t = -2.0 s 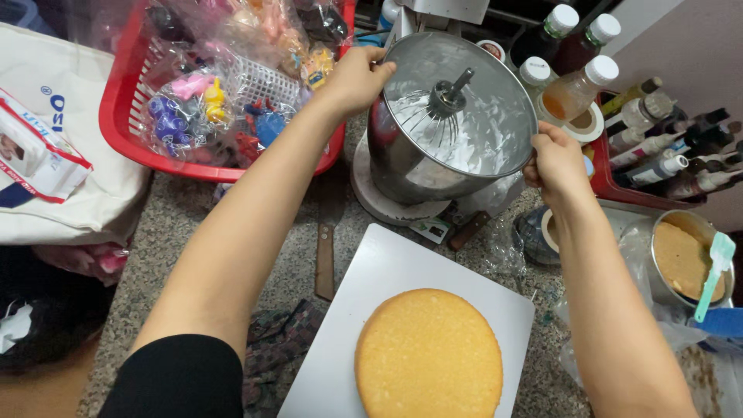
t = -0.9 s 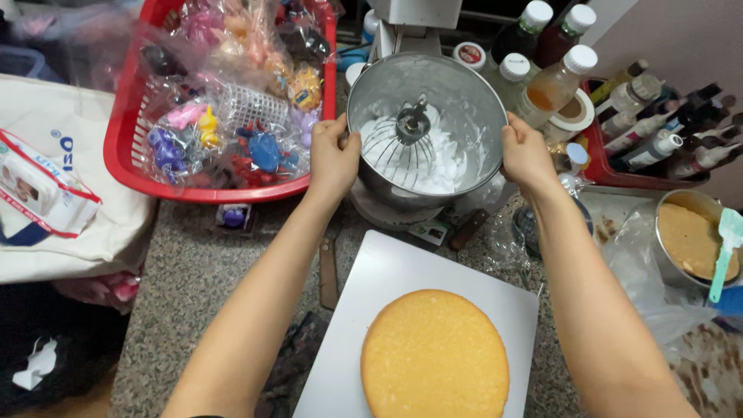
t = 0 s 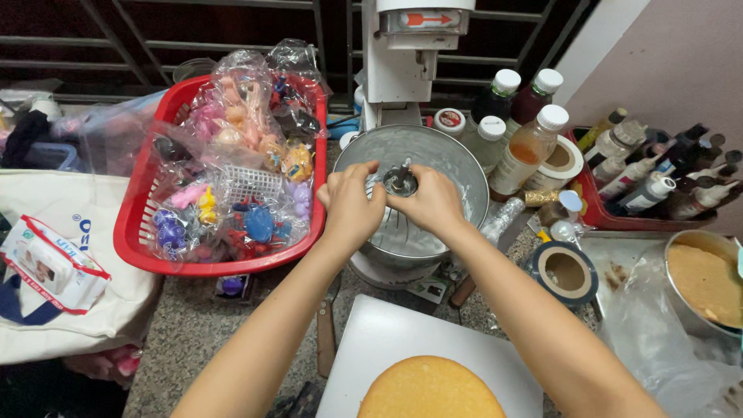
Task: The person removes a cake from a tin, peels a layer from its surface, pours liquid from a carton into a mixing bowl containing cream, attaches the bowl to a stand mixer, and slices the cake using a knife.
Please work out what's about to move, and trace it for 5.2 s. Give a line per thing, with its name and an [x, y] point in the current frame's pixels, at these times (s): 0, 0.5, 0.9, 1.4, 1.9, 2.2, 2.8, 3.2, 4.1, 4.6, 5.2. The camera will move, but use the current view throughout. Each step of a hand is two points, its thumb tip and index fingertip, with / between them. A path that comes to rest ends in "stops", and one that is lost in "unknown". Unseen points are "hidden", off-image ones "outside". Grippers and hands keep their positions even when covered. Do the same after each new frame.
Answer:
wire whisk attachment: [397, 200] [408, 161] [398, 182] [401, 199] [412, 163] [412, 160] [413, 174] [409, 165] [412, 161] [380, 173] [380, 173]
cream and white stand mixer: [409, 41] [409, 41] [409, 41] [409, 41] [409, 41] [409, 41] [409, 41] [409, 41] [409, 41] [409, 41] [395, 30]
left hand: [380, 185]/[375, 163] [400, 141]/[401, 126] [392, 151]/[395, 143] [388, 157]/[378, 137] [368, 99]/[370, 83] [370, 122]/[373, 109] [388, 115]/[400, 125] [386, 102]/[400, 116] [378, 108]/[395, 106] [336, 150]/[338, 162] [369, 152]/[366, 162]
right hand: [382, 195]/[405, 185] [401, 134]/[433, 122] [395, 181]/[405, 145] [406, 205]/[402, 162] [400, 143]/[427, 116] [404, 138]/[429, 121] [400, 129]/[444, 129] [419, 121]/[432, 123] [433, 107]/[436, 95] [382, 64]/[401, 2] outside

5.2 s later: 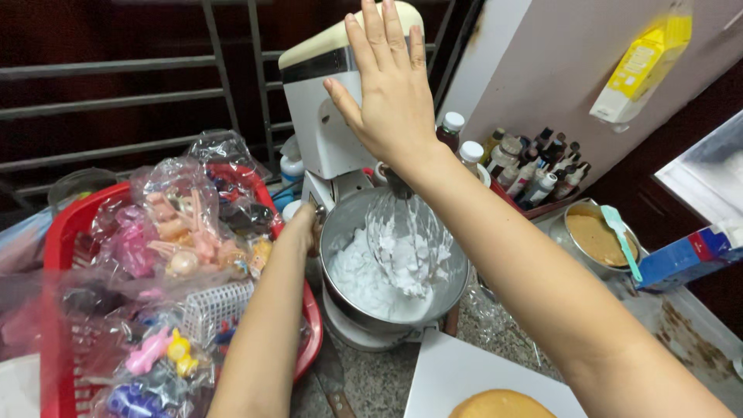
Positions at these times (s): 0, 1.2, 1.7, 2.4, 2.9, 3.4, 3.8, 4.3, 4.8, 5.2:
cream and white stand mixer: [342, 93] hidden [365, 118] [357, 148] [352, 294] stops
left hand: [317, 207]/[318, 218] [309, 203]/[298, 208] [309, 202]/[299, 208] [293, 194]/[315, 201] [533, 198]/[544, 174] [531, 181]/[529, 158] [504, 172]/[515, 144] [499, 179]/[514, 142] [509, 209]/[536, 174] outside

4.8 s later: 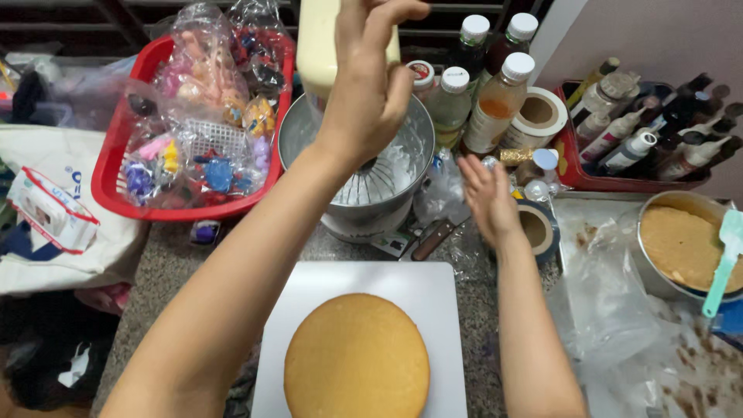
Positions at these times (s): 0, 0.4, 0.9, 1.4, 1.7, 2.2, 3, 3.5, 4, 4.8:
dark plaid cloth: [244, 377] [244, 377] [197, 409] outside outside outside [534, 412] [531, 408] outside outside
white square cake board: [358, 354] [358, 354] [358, 354] [358, 354] [358, 354] [358, 354] [382, 358] [381, 362] [386, 356] [388, 344]
round yellow sponge cake: [356, 360] [356, 360] [356, 360] [356, 360] [356, 360] [356, 360] [375, 359] [379, 354] [376, 348] [383, 335]
left hand: [390, 78]/[405, 29] [236, 358]/[211, 327] outside/[175, 403] outside outside outside outside outside [287, 371]/[282, 357] [291, 360]/[291, 351]
right hand: [499, 164]/[468, 155] [498, 314]/[461, 275] outside/[187, 414] outside outside outside outside/[542, 417] outside/[537, 406] [491, 370]/[487, 363] [481, 343]/[469, 350]

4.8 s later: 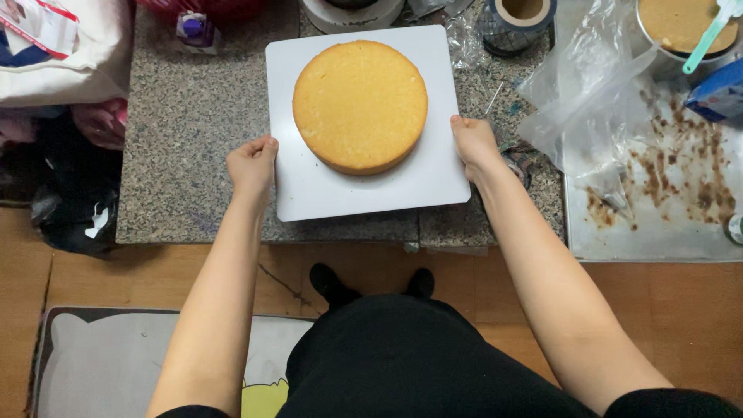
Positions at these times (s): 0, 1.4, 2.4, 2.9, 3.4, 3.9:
white square cake board: [366, 122] [365, 125] [358, 137] [357, 131] stops
round yellow sponge cake: [360, 106] [363, 106] [358, 113] [356, 112] [351, 112] [348, 115]
crumpled clear plastic film: [466, 46] [466, 46] [466, 46] [466, 46] [466, 46] [478, 36]
left hand: [273, 139]/[273, 137] [276, 134]/[274, 139] [270, 134]/[271, 137] [265, 126]/[263, 128] [269, 100]/[256, 97] [261, 108]/[266, 111]
right hand: [454, 115]/[443, 128] [450, 104]/[443, 115] [441, 113]/[439, 121] [442, 117]/[435, 124] [478, 88]/[471, 90] [496, 25]/[482, 47]

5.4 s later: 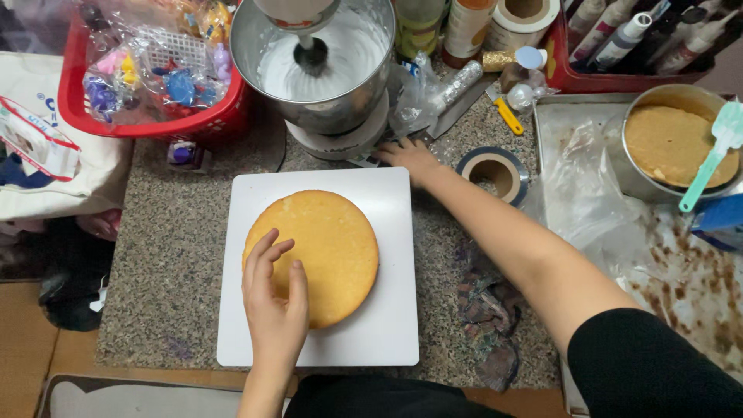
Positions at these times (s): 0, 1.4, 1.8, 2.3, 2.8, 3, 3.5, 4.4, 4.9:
dark plaid cloth: [488, 323] [488, 323] [488, 323] [488, 323] [488, 323] [488, 323] [488, 323] [488, 323] [515, 351]
round yellow sponge cake: [311, 258] [311, 258] [311, 258] [305, 261] [308, 260] [309, 261] [304, 264] [318, 277] [318, 277]
long cake knife with wooden handle: hidden hidden hidden [419, 183] [413, 190] [421, 189] [485, 227] outside outside
left hand: [295, 263]/[291, 244] [287, 266]/[279, 245] [233, 280]/[207, 262] [232, 294]/[208, 280] [233, 294]/[218, 280] [232, 292]/[218, 276] [212, 292]/[202, 276] outside outside
right hand: [389, 177]/[375, 153] [387, 186]/[381, 156] [410, 200]/[399, 175] [426, 201]/[412, 185] [406, 234]/[393, 222] [418, 231]/[411, 223] [512, 292]/[540, 297] outside [508, 396]/[526, 382]

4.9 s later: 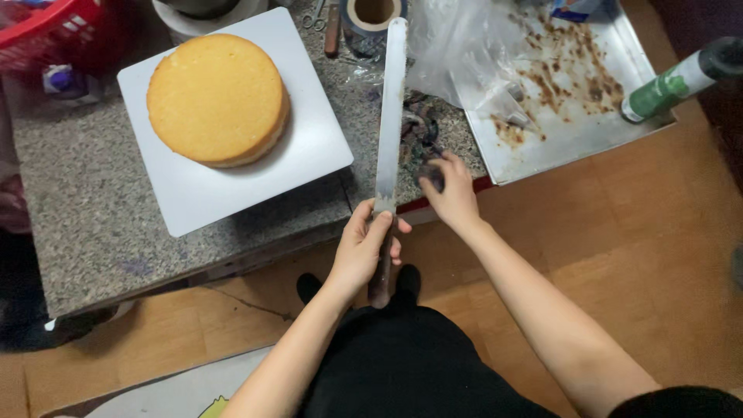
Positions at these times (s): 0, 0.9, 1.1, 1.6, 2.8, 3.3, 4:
dark plaid cloth: [423, 149] [388, 176] [399, 169] [451, 126] [389, 160] stops
long cake knife with wooden handle: [388, 168] [424, 149] [427, 152] [357, 191] [374, 115] [365, 141] [398, 142]
left hand: [386, 212]/[394, 206] [387, 224]/[382, 185] [382, 232]/[377, 194] [326, 261]/[317, 226] [309, 219]/[267, 193] [328, 224]/[320, 187] [351, 191]/[338, 156]
right hand: [425, 184]/[435, 166] [405, 187]/[413, 176] [425, 162]/[435, 155] [472, 97]/[477, 85] [363, 182]/[366, 166] [357, 183]/[356, 174] [385, 197]/[385, 185]

